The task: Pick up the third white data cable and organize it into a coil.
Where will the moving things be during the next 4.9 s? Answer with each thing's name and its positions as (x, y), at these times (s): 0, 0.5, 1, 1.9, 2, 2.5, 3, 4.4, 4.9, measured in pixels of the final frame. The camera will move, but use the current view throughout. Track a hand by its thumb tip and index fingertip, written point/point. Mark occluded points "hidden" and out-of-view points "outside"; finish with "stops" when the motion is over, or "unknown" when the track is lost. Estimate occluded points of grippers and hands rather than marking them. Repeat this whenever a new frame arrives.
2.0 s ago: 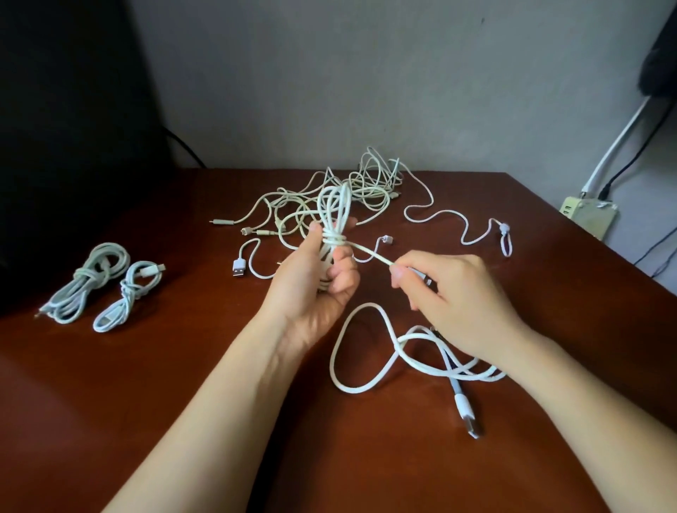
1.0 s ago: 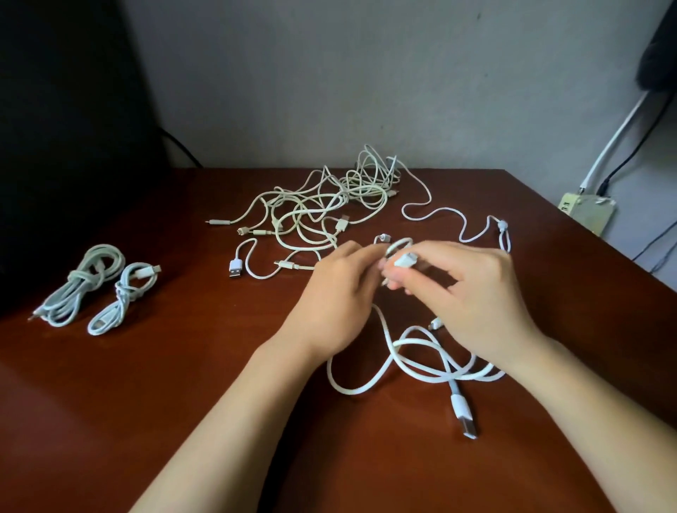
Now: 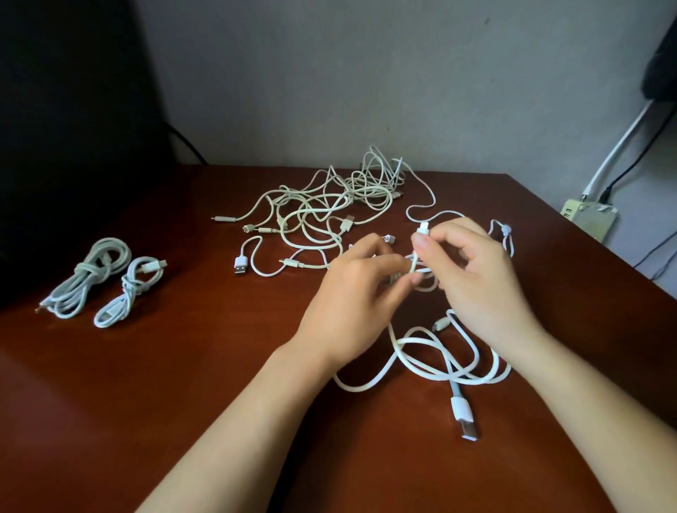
white data cable: (407, 273) (398, 253) (390, 250) (404, 242) (407, 242) (395, 250) (405, 254) (402, 263) (394, 261)
left hand: (420, 269)/(410, 280) (401, 246)/(415, 236) (393, 251)/(397, 199) (389, 247)/(400, 228) (391, 248)/(402, 227) (402, 256)/(402, 240) (415, 261)/(418, 235) (440, 267)/(438, 237) (422, 270)/(419, 237)
right hand: (413, 234)/(411, 256) (414, 254)/(405, 267) (415, 248)/(408, 259) (440, 212)/(418, 236) (424, 220)/(419, 240) (415, 231)/(412, 242) (433, 218)/(420, 246) (429, 249)/(415, 259) (413, 253)/(403, 240)

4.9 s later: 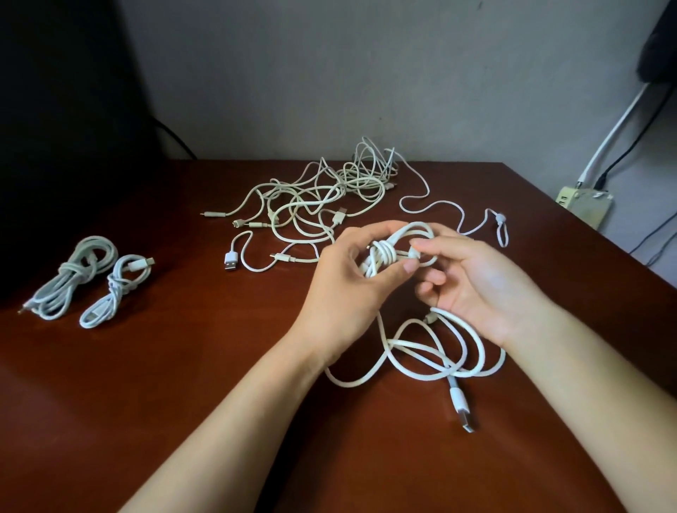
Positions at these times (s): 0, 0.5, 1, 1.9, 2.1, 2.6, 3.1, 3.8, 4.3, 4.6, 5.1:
white data cable: (385, 253) (383, 255) (375, 251) (412, 237) (410, 232) (408, 249) (404, 262) (394, 255) (399, 252) (406, 258) (383, 243)
left hand: (414, 261)/(410, 228) (416, 259)/(411, 222) (407, 247)/(409, 219) (402, 261)/(399, 246) (385, 248)/(404, 239) (393, 258)/(408, 271) (393, 265)/(415, 276) (394, 255)/(408, 269) (395, 247)/(415, 271) (403, 261)/(420, 277) (374, 261)/(399, 251)
right hand: (405, 244)/(395, 231) (412, 225)/(418, 221) (404, 234)/(409, 214) (438, 211)/(437, 195) (440, 212)/(439, 192) (437, 213)/(427, 197) (433, 216)/(416, 200) (414, 233)/(405, 214) (413, 225)/(404, 206) (424, 229)/(410, 220) (427, 224)/(420, 201)

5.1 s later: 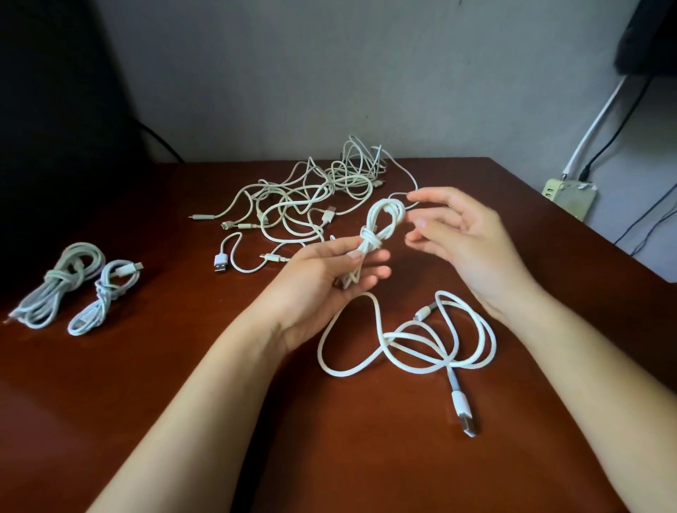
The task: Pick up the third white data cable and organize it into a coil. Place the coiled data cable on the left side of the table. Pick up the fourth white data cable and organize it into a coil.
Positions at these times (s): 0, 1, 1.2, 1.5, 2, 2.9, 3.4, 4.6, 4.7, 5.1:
white data cable: (370, 239) (385, 239) (339, 241) (211, 262) (148, 289) stops
white data cable with gray sleeves: (415, 340) (415, 340) (415, 340) (415, 340) (415, 340) (415, 340) (409, 256) (395, 224) (395, 225) (389, 223)
left hand: (362, 258)/(387, 247) (389, 265)/(376, 237) (342, 260)/(327, 249) (214, 287)/(197, 267) (167, 309)/(136, 295) (403, 370)/(383, 294) (393, 246)/(390, 248) (312, 197)/(341, 203) (308, 197)/(327, 203) (363, 207)/(378, 226)
right hand: (413, 219)/(405, 197) (393, 226)/(393, 202) (348, 229)/(341, 214) (224, 247)/(221, 231) (167, 275)/(162, 243) (410, 389)/(376, 293) (409, 252)/(404, 244) (486, 194)/(483, 220) (499, 195)/(499, 228) (395, 227)/(394, 201)

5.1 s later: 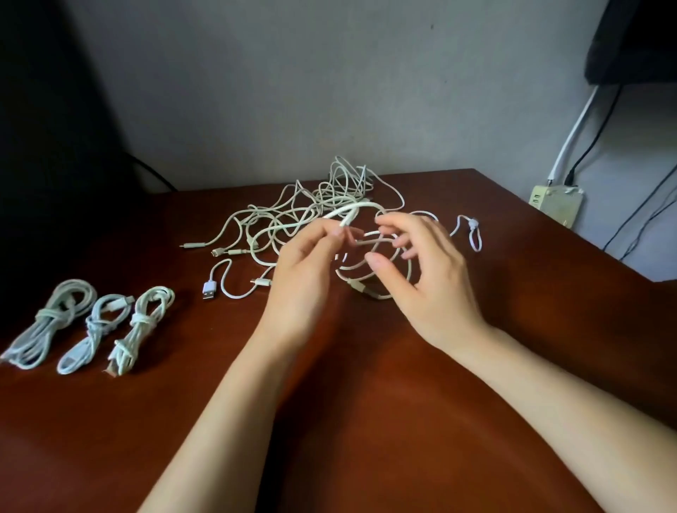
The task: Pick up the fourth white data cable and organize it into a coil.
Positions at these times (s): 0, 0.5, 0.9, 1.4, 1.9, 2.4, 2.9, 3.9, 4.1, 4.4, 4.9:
white data cable with gray sleeves: (368, 245) (367, 245) (336, 252) (337, 253) (342, 241) (359, 320) (349, 326) (378, 279) (376, 284) (382, 284) (328, 260)
left hand: (344, 230)/(358, 248) (339, 236)/(337, 274) (326, 201)/(349, 239) (240, 190)/(258, 203) (175, 240)/(178, 239) (242, 218)/(269, 224) (250, 215)/(264, 220) (380, 262)/(397, 273) (377, 273)/(392, 287) (380, 260)/(377, 289) (320, 223)/(337, 244)
right hand: (376, 248)/(375, 222) (366, 261)/(370, 223) (348, 287)/(342, 253) (366, 263)/(369, 270) (474, 206)/(472, 208) (361, 283)/(351, 269) (345, 352)/(337, 351) (392, 251)/(389, 249) (389, 255)/(384, 263) (385, 255)/(388, 266) (359, 299)/(349, 288)

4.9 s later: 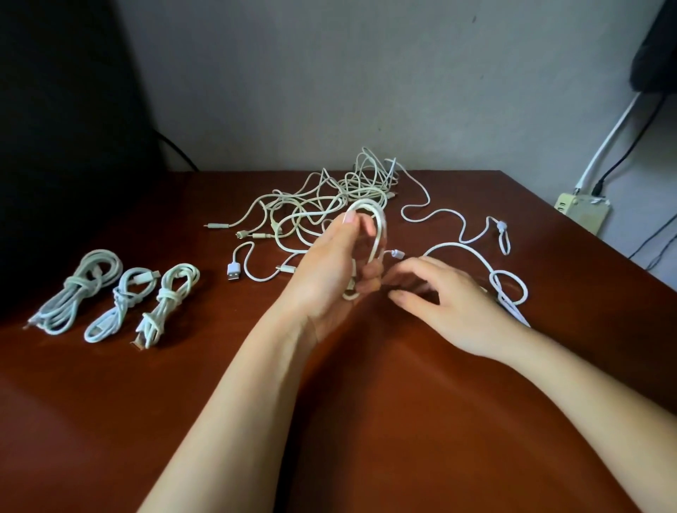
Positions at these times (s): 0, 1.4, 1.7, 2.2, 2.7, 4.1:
white data cable with gray sleeves: (368, 249) (370, 252) (331, 238) (307, 239) (373, 268) (384, 265)
left hand: (357, 211)/(374, 234) (359, 218)/(396, 222) (326, 200)/(342, 199) (313, 218)/(307, 207) (377, 246)/(396, 263) (390, 240)/(420, 257)
right hand: (387, 292)/(377, 281) (390, 296)/(408, 313) (411, 270)/(391, 258) (415, 275)/(411, 280) (439, 241)/(435, 254) (433, 240)/(430, 256)

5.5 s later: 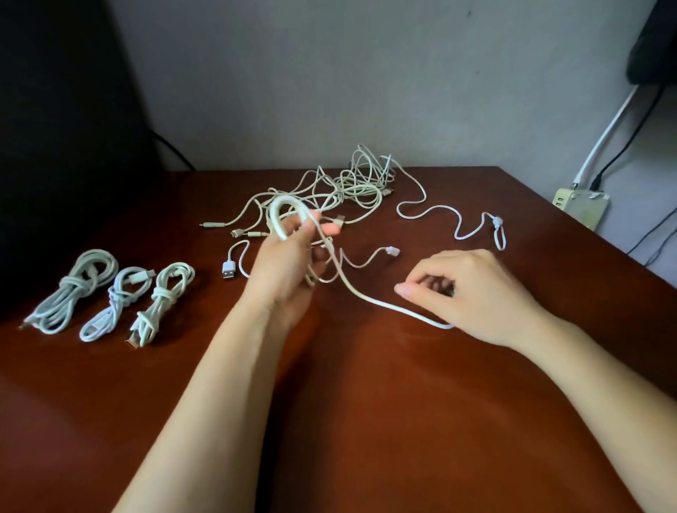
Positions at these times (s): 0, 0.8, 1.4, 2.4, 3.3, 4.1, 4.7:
white data cable with gray sleeves: (307, 238) (367, 266) (397, 287) (364, 258) (401, 314) (345, 249) (337, 253)
left hand: (316, 217)/(325, 212) (380, 247)/(401, 253) (429, 331)/(418, 312) (384, 241)/(411, 256) (448, 329)/(443, 347) (326, 207)/(371, 250) (317, 221)/(356, 242)
right hand: (401, 285)/(407, 296) (420, 249)/(412, 255) (411, 246)/(419, 249) (407, 242)/(406, 262) (438, 228)/(427, 220) (397, 269)/(394, 277) (369, 302)/(379, 304)

